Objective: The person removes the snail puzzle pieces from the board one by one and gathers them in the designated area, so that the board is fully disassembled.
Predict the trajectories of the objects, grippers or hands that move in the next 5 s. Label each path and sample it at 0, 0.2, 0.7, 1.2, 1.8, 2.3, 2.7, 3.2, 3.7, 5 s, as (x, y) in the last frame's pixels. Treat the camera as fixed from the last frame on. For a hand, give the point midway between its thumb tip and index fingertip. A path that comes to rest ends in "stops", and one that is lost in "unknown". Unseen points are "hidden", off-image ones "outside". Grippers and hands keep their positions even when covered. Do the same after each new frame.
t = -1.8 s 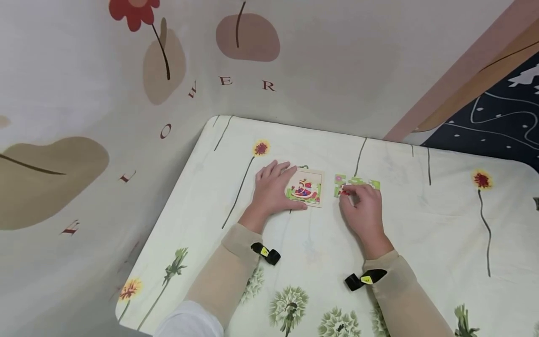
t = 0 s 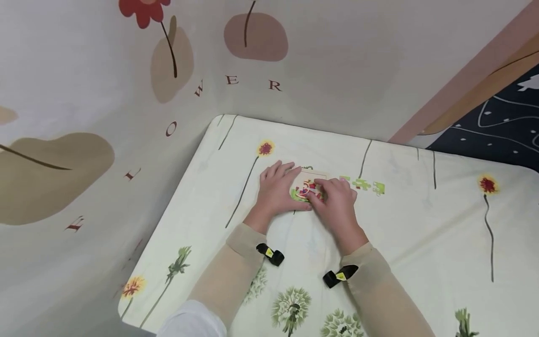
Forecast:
red and white center puzzle piece: (310, 186) (310, 186) (309, 186) (310, 186) (309, 186) (309, 185) (309, 185) (309, 185) (310, 184) (322, 184)
right hand: (303, 187) (301, 185) (299, 184) (300, 184) (300, 184) (300, 183) (300, 183) (300, 184) (302, 183) (315, 184)

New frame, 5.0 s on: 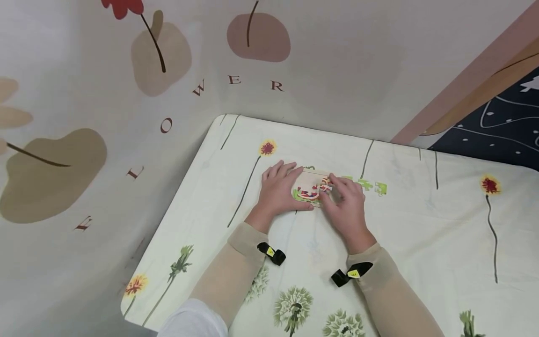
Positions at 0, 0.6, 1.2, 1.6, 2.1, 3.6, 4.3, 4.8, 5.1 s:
red and white center puzzle piece: (325, 184) (334, 186) (349, 189) (352, 189) (354, 190) (364, 196) stops
right hand: (318, 184) (326, 185) (342, 189) (345, 190) (349, 191) (357, 198) stops

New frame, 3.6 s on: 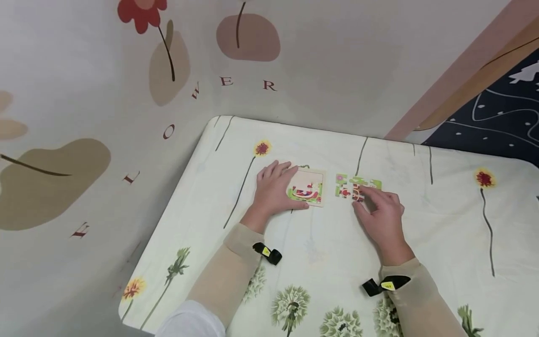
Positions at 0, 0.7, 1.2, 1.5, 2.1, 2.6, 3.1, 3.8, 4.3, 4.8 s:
right hand: (352, 195) (350, 195) (350, 196) (350, 196) (336, 192) (311, 187) stops

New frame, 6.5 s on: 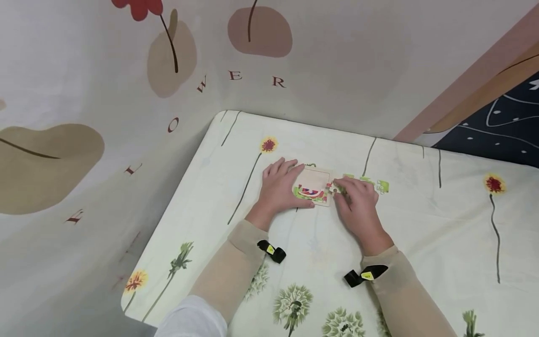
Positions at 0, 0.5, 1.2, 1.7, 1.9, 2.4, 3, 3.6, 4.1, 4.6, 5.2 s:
white, red and green edge puzzle piece: (333, 188) (342, 191) (364, 192) (376, 195) (378, 196) stops
right hand: (328, 188) (337, 191) (356, 196) (369, 199) (373, 200) (376, 201) (376, 202) (373, 203) (371, 202) (370, 201) (343, 195)

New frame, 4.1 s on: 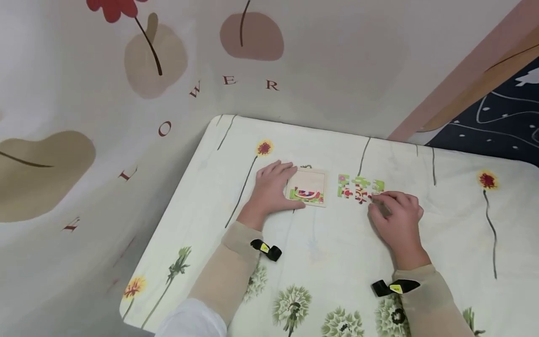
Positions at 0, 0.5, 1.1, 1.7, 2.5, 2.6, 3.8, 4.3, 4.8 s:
right hand: (367, 201) (366, 200) (339, 194) (302, 188) (287, 191) (287, 191) (286, 193) (287, 192) (292, 198)

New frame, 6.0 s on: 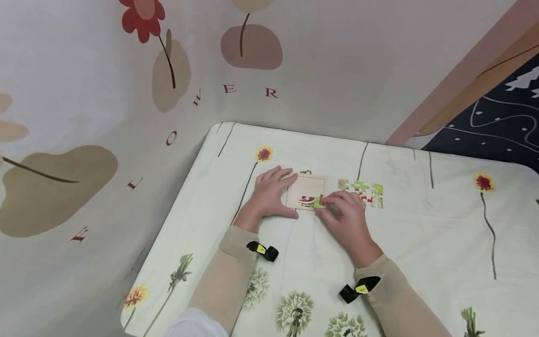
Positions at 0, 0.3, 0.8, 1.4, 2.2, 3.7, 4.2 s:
green corner puzzle piece: (320, 202) (324, 203) (334, 205) (340, 207) (342, 210) (342, 209) hidden
right hand: (311, 207) (316, 208) (325, 209) (332, 212) (333, 213) (336, 210) (314, 207)

